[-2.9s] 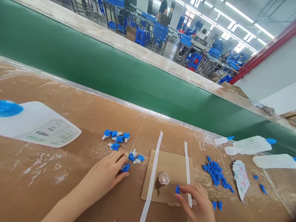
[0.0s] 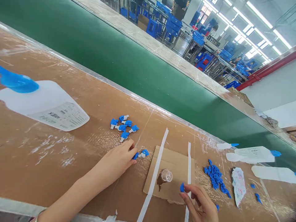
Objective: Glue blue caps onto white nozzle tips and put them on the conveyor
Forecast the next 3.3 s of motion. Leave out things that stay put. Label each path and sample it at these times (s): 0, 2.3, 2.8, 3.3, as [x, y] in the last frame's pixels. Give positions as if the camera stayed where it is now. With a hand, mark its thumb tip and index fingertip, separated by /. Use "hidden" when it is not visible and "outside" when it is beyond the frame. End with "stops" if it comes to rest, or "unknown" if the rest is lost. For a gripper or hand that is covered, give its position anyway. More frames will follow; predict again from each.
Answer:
blue and white nozzle tip: [144, 153] [146, 154] [141, 161] [142, 172]
small blue cap: hidden hidden [206, 204] [182, 191]
left hand: [131, 156]/[137, 155] [146, 155]/[146, 151] [146, 163]/[145, 161] [145, 177]/[146, 169]

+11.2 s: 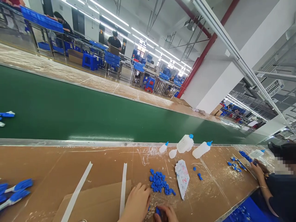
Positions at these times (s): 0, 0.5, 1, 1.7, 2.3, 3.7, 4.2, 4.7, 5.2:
pile of blue caps: [159, 183] [159, 182] [161, 184] [157, 192] [159, 194] [161, 194] [161, 185] hidden hidden
bunch of capped blue and white nozzle tips: [13, 194] [13, 194] [13, 194] [13, 194] [13, 194] [13, 194] [13, 194] [4, 183] [55, 122]
bunch of blue and white nozzle tips: [5, 118] [5, 118] [5, 118] [5, 118] [5, 118] [5, 118] [5, 118] [5, 118] [31, 104]
left hand: [147, 196]/[149, 199] [152, 196]/[151, 190] [160, 188]/[162, 180] [160, 189]/[159, 186] [154, 193]/[153, 191] [161, 195]/[160, 190] [163, 191]/[162, 186] [23, 183]/outside [62, 123]/[57, 119]

